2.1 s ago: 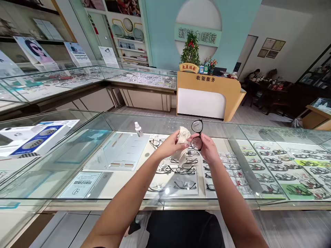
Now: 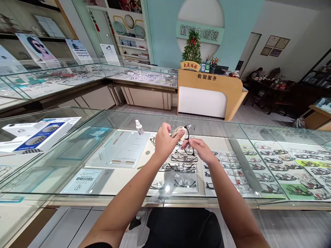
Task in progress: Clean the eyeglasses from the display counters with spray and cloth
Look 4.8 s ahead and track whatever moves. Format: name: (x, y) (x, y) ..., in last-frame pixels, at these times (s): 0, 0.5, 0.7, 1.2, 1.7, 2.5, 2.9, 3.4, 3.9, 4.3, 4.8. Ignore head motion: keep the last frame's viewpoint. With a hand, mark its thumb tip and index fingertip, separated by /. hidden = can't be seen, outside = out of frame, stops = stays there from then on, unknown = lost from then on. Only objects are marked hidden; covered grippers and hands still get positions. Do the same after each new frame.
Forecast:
cream cleaning cloth: (180, 133) (187, 133) (190, 134) (189, 133) (189, 132) (186, 134) stops
left hand: (183, 131)/(171, 133) (184, 129)/(182, 136) (184, 129)/(185, 138) (186, 135)/(183, 138) (181, 129)/(184, 138) (188, 134)/(185, 135) (187, 134)/(186, 137) (186, 132)/(186, 135) (187, 134)/(185, 138) (188, 137)/(185, 138) (185, 133)/(184, 136)

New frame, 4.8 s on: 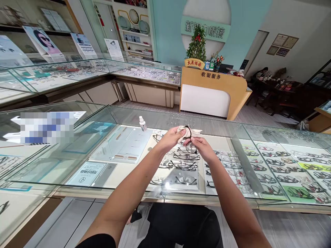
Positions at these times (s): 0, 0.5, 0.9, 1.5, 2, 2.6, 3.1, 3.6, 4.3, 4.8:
black round-framed eyeglasses: (189, 140) (190, 138) (189, 139) (190, 138) (196, 146) (187, 128) (190, 132) (192, 132) (191, 133) (195, 132)
cream cleaning cloth: (189, 132) (190, 131) (188, 132) (186, 130) (184, 147) (185, 136) (188, 140) (191, 141) stops
left hand: (189, 131)/(188, 134) (192, 135)/(188, 137) (187, 127)/(187, 135) (182, 123)/(185, 129) (183, 135)/(187, 144) (186, 132)/(188, 134) (190, 142)/(191, 137) (191, 136)/(192, 137) (190, 138)/(190, 138) (192, 137)/(192, 140)
right hand: (190, 138)/(184, 145) (191, 137)/(185, 145) (190, 137)/(185, 144) (193, 137)/(186, 143) (198, 147)/(201, 150) (197, 128)/(193, 123) (191, 133)/(190, 134) (193, 133)/(192, 134) (192, 133)/(192, 134) (195, 133)/(194, 135)

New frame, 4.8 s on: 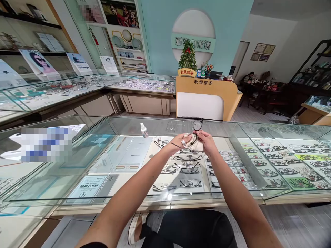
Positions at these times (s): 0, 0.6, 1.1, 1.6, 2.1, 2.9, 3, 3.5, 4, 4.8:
black round-framed eyeglasses: (195, 132) (203, 129) (187, 142) (186, 140) (189, 137) (190, 135) stops
cream cleaning cloth: (192, 142) (178, 141) (178, 150) (181, 150) (186, 144) (187, 142) (188, 143) (190, 146) (192, 146) (190, 143)
left hand: (193, 136)/(193, 140) (176, 132)/(179, 136) (181, 137)/(181, 145) (184, 143)/(187, 142) (190, 141)/(187, 138) (189, 139)/(188, 145) (189, 138)/(188, 144) (192, 144)/(193, 140) (189, 138)/(193, 139) (189, 139)/(192, 139)
right hand: (196, 133)/(194, 135) (205, 130)/(203, 128) (193, 142)/(187, 141) (195, 140)/(190, 138) (190, 137)/(188, 138) stops

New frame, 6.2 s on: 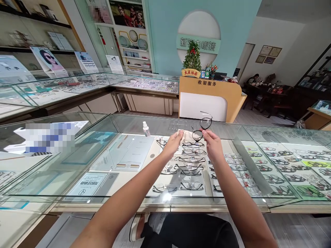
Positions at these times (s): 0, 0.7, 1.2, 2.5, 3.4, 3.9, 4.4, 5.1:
black round-framed eyeglasses: (202, 129) (183, 144) (186, 140) (189, 138) (202, 130) (204, 130) (200, 131) (198, 131)
cream cleaning cloth: (184, 136) (179, 139) (186, 134) (181, 133) (169, 128) (171, 126) stops
left hand: (184, 129)/(186, 137) (185, 136)/(185, 140) (186, 132)/(187, 136) (180, 128)/(180, 127) (167, 125)/(160, 119) (197, 148)/(200, 138) (195, 144)/(193, 137) (191, 140)/(193, 140)
right hand: (202, 131)/(200, 133) (188, 145)/(180, 143) (189, 139)/(187, 142) (192, 137)/(190, 138) (204, 129)/(202, 130) (207, 130)/(204, 131) (203, 131)/(200, 132) (201, 133)/(200, 134)

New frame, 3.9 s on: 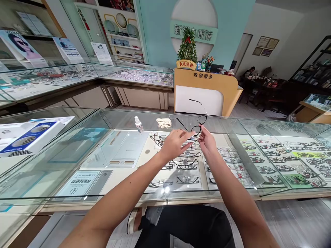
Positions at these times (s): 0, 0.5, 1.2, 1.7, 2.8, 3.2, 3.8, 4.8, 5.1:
black round-framed eyeglasses: (199, 125) (195, 126) (193, 126) (193, 129) (189, 83) (197, 81) (201, 83) (199, 89) (198, 85)
left hand: (192, 144)/(195, 134) (189, 139)/(188, 133) (186, 135)/(187, 135) (184, 135)/(187, 137) (147, 66)/(152, 62) (164, 72)/(165, 68) (163, 77)/(161, 68) (159, 83)/(157, 77) (158, 83)/(155, 75)
right hand: (202, 125)/(199, 126) (198, 126)/(195, 127) (196, 128)/(195, 129) (207, 123)/(201, 120) (227, 83)/(219, 76) (233, 79)/(224, 77) (236, 78)/(224, 85) (229, 81)/(221, 77) (236, 79)/(233, 73)

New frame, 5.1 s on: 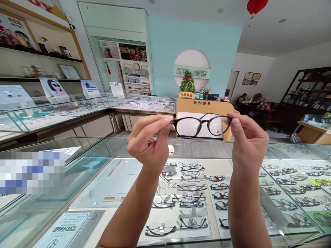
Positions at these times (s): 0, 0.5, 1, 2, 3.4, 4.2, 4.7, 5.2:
black round-framed eyeglasses: (203, 126) (197, 123) (201, 120) (192, 139) (188, 156) (185, 170) (188, 174) (190, 163)
left hand: (171, 126)/(170, 122) (173, 117)/(172, 113) (177, 119)/(178, 114) (168, 139)/(172, 135) (172, 154)/(175, 153) (180, 156)/(178, 156) (182, 160)/(180, 160) (189, 164)/(186, 166)
right hand: (233, 120)/(229, 115) (228, 122)/(223, 120) (228, 118)/(223, 119) (215, 136)/(211, 132) (202, 153)/(199, 151) (191, 164)/(188, 165) (188, 174)/(185, 177) (190, 164)/(189, 160)

